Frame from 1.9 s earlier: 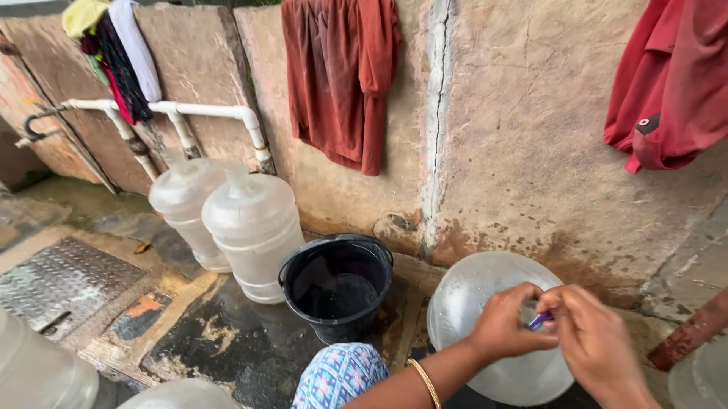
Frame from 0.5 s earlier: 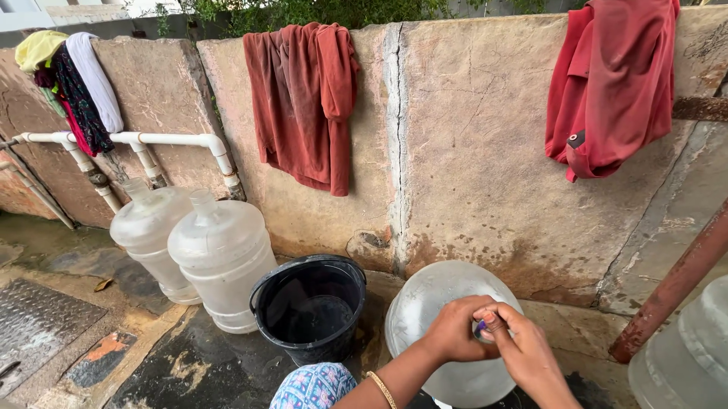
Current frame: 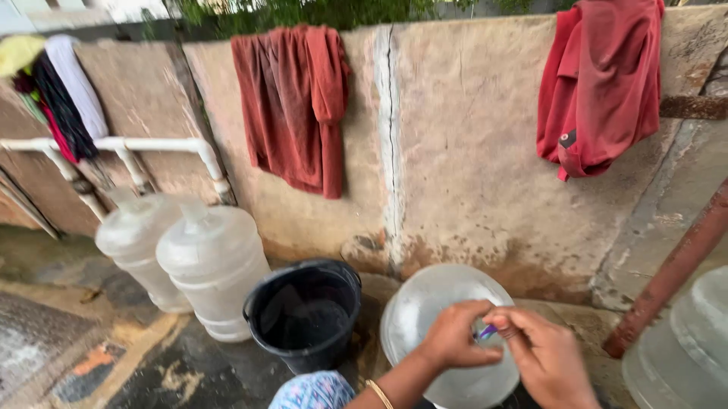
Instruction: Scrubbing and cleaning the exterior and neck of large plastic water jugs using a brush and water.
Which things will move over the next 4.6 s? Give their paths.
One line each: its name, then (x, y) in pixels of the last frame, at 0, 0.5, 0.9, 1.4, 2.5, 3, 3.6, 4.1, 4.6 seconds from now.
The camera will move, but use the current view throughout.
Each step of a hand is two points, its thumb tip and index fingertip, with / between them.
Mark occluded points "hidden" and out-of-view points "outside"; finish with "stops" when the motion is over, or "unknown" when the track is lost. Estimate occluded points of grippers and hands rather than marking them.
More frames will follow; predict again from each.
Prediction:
purple and teal toothbrush: (488, 331) (500, 334) (502, 335) (489, 336) (487, 330) (499, 342) (489, 328) stops
left hand: (500, 351)/(492, 321) (499, 352)/(499, 319) (497, 352)/(491, 319) (499, 358)/(498, 324) (505, 352)/(498, 314) (505, 361)/(497, 320) (498, 344)/(485, 301) (506, 351)/(510, 314) (506, 340)/(493, 315)
right hand: (503, 323)/(496, 315) (511, 319)/(501, 317) (521, 322)/(508, 316) (502, 323)/(491, 321) (496, 317)/(489, 315) (512, 327)/(504, 326) (496, 317)/(491, 316) (494, 318)/(491, 317) (501, 316)/(492, 317)

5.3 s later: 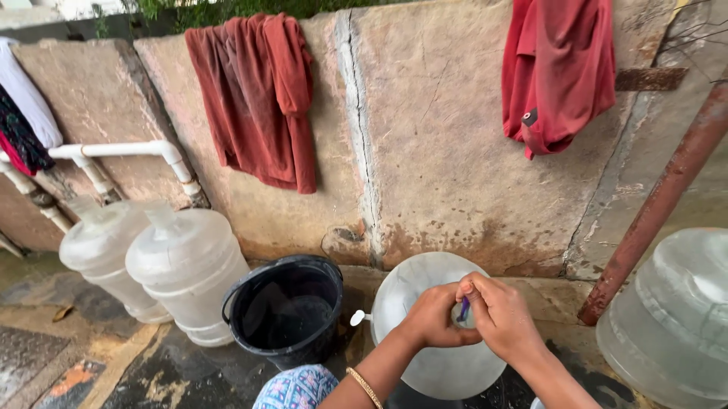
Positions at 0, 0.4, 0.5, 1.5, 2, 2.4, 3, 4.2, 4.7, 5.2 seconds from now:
large clear water jug with white tap: (439, 325) (440, 326) (439, 326) (417, 322) (424, 323) (425, 317) (437, 322) (443, 319) (420, 323) (425, 321)
purple and teal toothbrush: (465, 306) (460, 316) (457, 321) (460, 310) (456, 318) (455, 312) (457, 310) (456, 308) (464, 304) (469, 304)
left hand: (480, 331)/(472, 300) (479, 336)/(478, 299) (477, 334)/(475, 300) (476, 314)/(475, 280) (473, 327)/(475, 302) (462, 326)/(465, 295) (472, 328)/(474, 295) (467, 326)/(456, 287) (483, 328)/(475, 283) (478, 329)/(474, 293)
right hand: (474, 289)/(469, 289) (470, 305)/(461, 303) (474, 310)/(464, 307) (462, 300)/(458, 299) (466, 308)/(458, 306) (467, 301)/(461, 302) (461, 294)/(457, 299) (458, 295)/(454, 294) (473, 289)/(467, 287) (477, 281)/(466, 286)

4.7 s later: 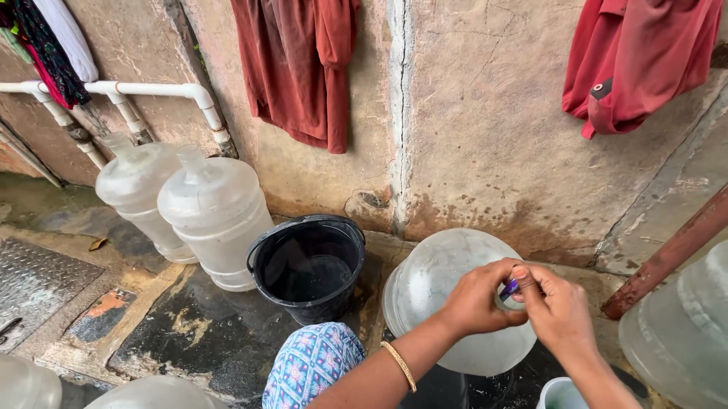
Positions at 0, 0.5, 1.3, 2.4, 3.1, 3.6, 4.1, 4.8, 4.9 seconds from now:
large clear water jug with white tap: (461, 301) (465, 299) (468, 297) (476, 296) (477, 293) (477, 287) (480, 288) (473, 297) (474, 294)
left hand: (530, 315)/(528, 267) (523, 315)/(524, 278) (510, 307)/(505, 261) (523, 313)/(524, 280) (516, 312)/(517, 279) (507, 291)/(496, 259) (521, 310)/(521, 261) (518, 315)/(514, 278) (518, 317)/(512, 271)
right hand: (523, 273)/(515, 270) (539, 267)/(523, 271) (508, 268)/(503, 267) (540, 276)/(523, 274) (542, 275)/(529, 271) (515, 273)/(507, 267) (515, 270)/(509, 269) (530, 271)/(514, 270) (511, 267)/(502, 268)

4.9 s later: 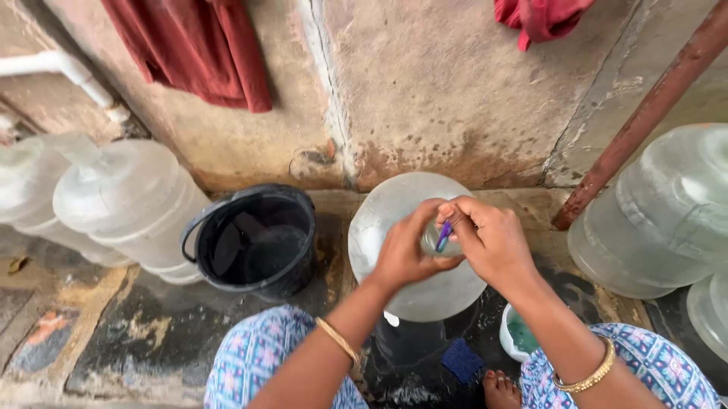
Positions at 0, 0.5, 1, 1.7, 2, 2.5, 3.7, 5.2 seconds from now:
large clear water jug with white tap: (417, 247) (419, 251) (414, 255) (419, 257) (420, 259) (414, 253) (414, 260) (406, 260)
purple and teal toothbrush: (445, 234) (440, 235) (439, 236) (453, 235) (447, 237) (467, 230) (446, 241) (465, 232)
left hand: (464, 261)/(452, 215) (464, 264)/(459, 195) (460, 256)/(454, 218) (453, 260)/(452, 209) (472, 259)/(467, 209) (464, 256)/(459, 223) (468, 264)/(463, 219) (465, 262)/(457, 227)
right hand: (449, 211)/(442, 213) (446, 214)/(441, 213) (456, 216)/(444, 217) (458, 206)/(452, 213) (456, 214)/(450, 214) (491, 204)/(466, 209) (460, 222)/(453, 220) (476, 207)/(459, 213)

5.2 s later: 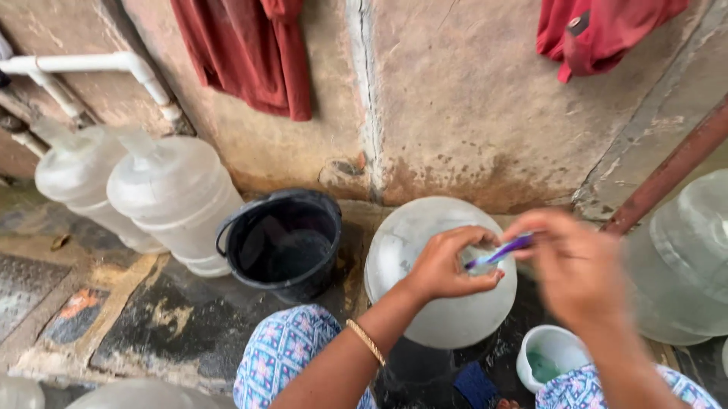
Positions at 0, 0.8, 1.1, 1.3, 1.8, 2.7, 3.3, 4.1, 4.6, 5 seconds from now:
large clear water jug with white tap: (440, 272) (448, 273) (448, 273) (450, 272) (458, 274) (465, 278) (458, 282) (457, 279) (440, 275) (440, 280)
purple and teal toothbrush: (505, 249) (513, 240) (483, 249) (495, 250) (488, 247) (500, 255) (483, 264) (492, 250) (470, 255) (472, 260)
left hand: (500, 279)/(493, 245) (496, 278)/(492, 247) (496, 277)/(496, 246) (499, 276)/(491, 250) (497, 281)/(489, 235) (507, 296)/(501, 258) (504, 298)/(516, 228) (492, 296)/(489, 238) (485, 295)/(498, 218) (484, 292)/(492, 247)
right hand: (519, 226)/(500, 231) (547, 211)/(522, 219) (504, 231)/(488, 230) (517, 232)/(499, 231) (494, 221)/(489, 228) (525, 233)/(508, 228) (487, 244)/(486, 243) (502, 225)/(492, 228) (478, 246)/(472, 238) (481, 246)/(475, 244)

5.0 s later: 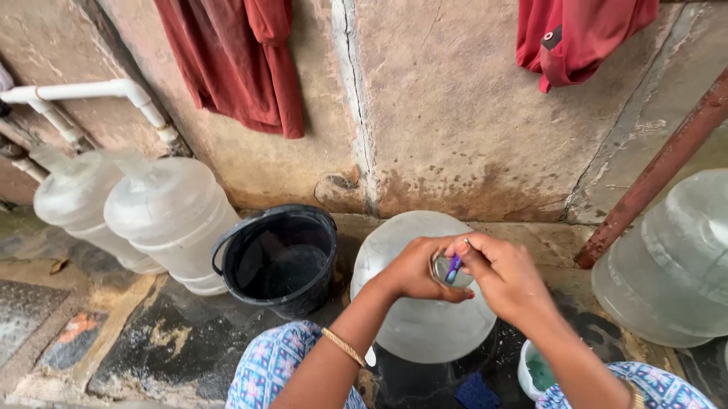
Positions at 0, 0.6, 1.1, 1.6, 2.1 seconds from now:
purple and teal toothbrush: (455, 265) (459, 257) (465, 258) (490, 252) (456, 261)
left hand: (467, 296)/(474, 251) (455, 280)/(441, 240) (479, 303)/(477, 252) (472, 305)/(466, 267) (465, 304)/(466, 234)
right hand: (462, 250)/(457, 248) (468, 237)/(461, 243) (481, 240)/(475, 234) (515, 235)/(499, 231) (461, 245)/(457, 245)

